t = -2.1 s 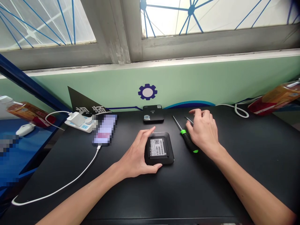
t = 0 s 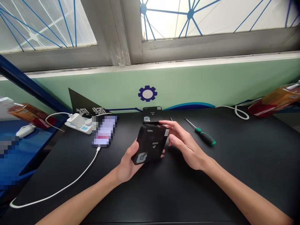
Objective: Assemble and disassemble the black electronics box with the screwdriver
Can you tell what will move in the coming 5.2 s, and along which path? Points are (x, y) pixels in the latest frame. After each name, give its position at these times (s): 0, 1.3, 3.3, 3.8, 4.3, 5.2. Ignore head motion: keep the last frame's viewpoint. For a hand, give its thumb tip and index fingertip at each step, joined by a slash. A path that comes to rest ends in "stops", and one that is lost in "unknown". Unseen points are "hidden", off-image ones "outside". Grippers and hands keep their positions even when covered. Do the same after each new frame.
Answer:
black electronics box: (151, 144) (156, 160) (160, 156) (159, 156) (155, 157) (161, 156)
left hand: (140, 141)/(156, 131) (155, 148)/(156, 131) (160, 165)/(156, 131) (159, 167)/(156, 131) (156, 177)/(157, 132) (155, 177)/(158, 132)
right hand: (169, 134)/(160, 123) (159, 148)/(155, 139) unknown

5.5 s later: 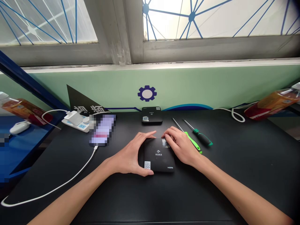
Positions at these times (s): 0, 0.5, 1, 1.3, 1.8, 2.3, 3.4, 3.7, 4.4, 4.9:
lime green and black screwdriver: (189, 138) (189, 138) (189, 138) (189, 138) (189, 138) (189, 138) hidden hidden (183, 134) (182, 131)
left hand: (152, 175)/(158, 132) (152, 164)/(153, 131) (146, 145)/(155, 133) (144, 142)/(155, 138) (143, 141)/(152, 138) (152, 174)/(157, 138) (155, 161)/(160, 144) (154, 171)/(159, 143) (152, 175)/(160, 143) (153, 175)/(160, 143)
right hand: (166, 134)/(163, 141) (169, 134)/(165, 139) (168, 135)/(165, 140) (169, 135)/(165, 140) (171, 136)/(165, 140) (171, 136)/(165, 140) (170, 157)/(167, 153) (173, 160)/(162, 156) (182, 132)/(181, 130) (180, 130)/(181, 128)

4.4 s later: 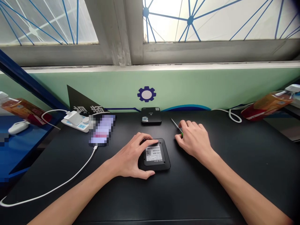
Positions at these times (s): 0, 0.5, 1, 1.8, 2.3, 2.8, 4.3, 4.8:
black electronics box: (155, 155) (156, 155) (156, 155) (157, 159) (158, 161) (160, 163) stops
lime green and black screwdriver: (182, 134) (181, 132) (186, 120) (190, 125) (186, 130) (178, 134) (176, 134) (180, 134)
left hand: (152, 173)/(160, 142) (152, 173)/(159, 142) (152, 173)/(159, 142) (153, 181)/(160, 150) (155, 183)/(162, 152) (157, 187)/(164, 155) stops
right hand: (181, 132)/(181, 130) (179, 130)/(181, 128) (184, 126)/(184, 113) (191, 121)/(186, 111) (183, 130)/(179, 115) (181, 135)/(175, 126) (170, 144)/(169, 135) (168, 147)/(176, 137)

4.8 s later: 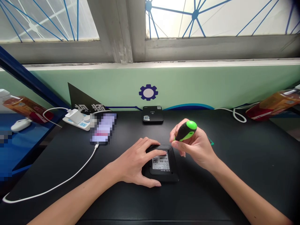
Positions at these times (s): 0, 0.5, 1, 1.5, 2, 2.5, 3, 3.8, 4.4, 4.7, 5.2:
right hand: (170, 147)/(179, 137) (173, 142)/(174, 132) (169, 148)/(177, 138) (174, 142)/(172, 130) (171, 149)/(182, 138) (175, 140)/(170, 130) (171, 150)/(178, 136) (175, 141)/(171, 132) (172, 140)/(170, 136) (173, 143)/(176, 135) (176, 138)/(171, 134)

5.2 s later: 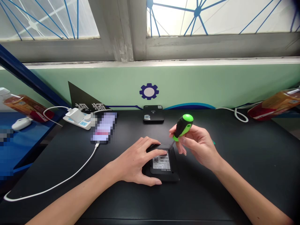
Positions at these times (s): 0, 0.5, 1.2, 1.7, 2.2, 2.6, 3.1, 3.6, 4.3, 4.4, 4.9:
lime green and black screwdriver: (180, 129) (184, 133) (184, 132) (181, 130) (184, 135) (181, 131) (189, 135) (185, 127) (191, 126) (190, 127) (187, 131)
right hand: (177, 138)/(172, 133) (172, 144)/(179, 139) (175, 142)/(177, 131) (174, 140)/(173, 132) (175, 144)/(180, 132) (176, 139)/(178, 136) (173, 146)/(181, 134) (180, 134)/(174, 124) (186, 131)/(180, 125) (185, 132)/(179, 126) (174, 141)/(179, 136)

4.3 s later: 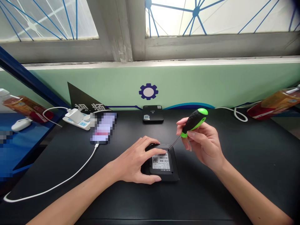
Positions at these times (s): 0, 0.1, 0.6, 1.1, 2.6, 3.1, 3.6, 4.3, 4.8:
lime green and black screwdriver: (190, 126) (189, 126) (186, 131) (182, 130) (187, 125) (189, 126) (189, 125) (188, 126) (187, 126)
left hand: (159, 181)/(165, 154) (159, 181)/(165, 154) (159, 180)/(166, 154) (160, 179)/(166, 149) (160, 168)/(163, 146) (153, 148)/(156, 149) (154, 148)/(157, 145) (145, 136)/(150, 134) (142, 135)/(144, 134)
right hand: (185, 130)/(180, 125) (184, 131)/(178, 126) (174, 140)/(178, 135) (176, 140)/(177, 131) (186, 129)/(178, 120) (189, 129)/(184, 124) (189, 128)/(185, 122) (188, 128)/(183, 123) (187, 129)/(182, 124)

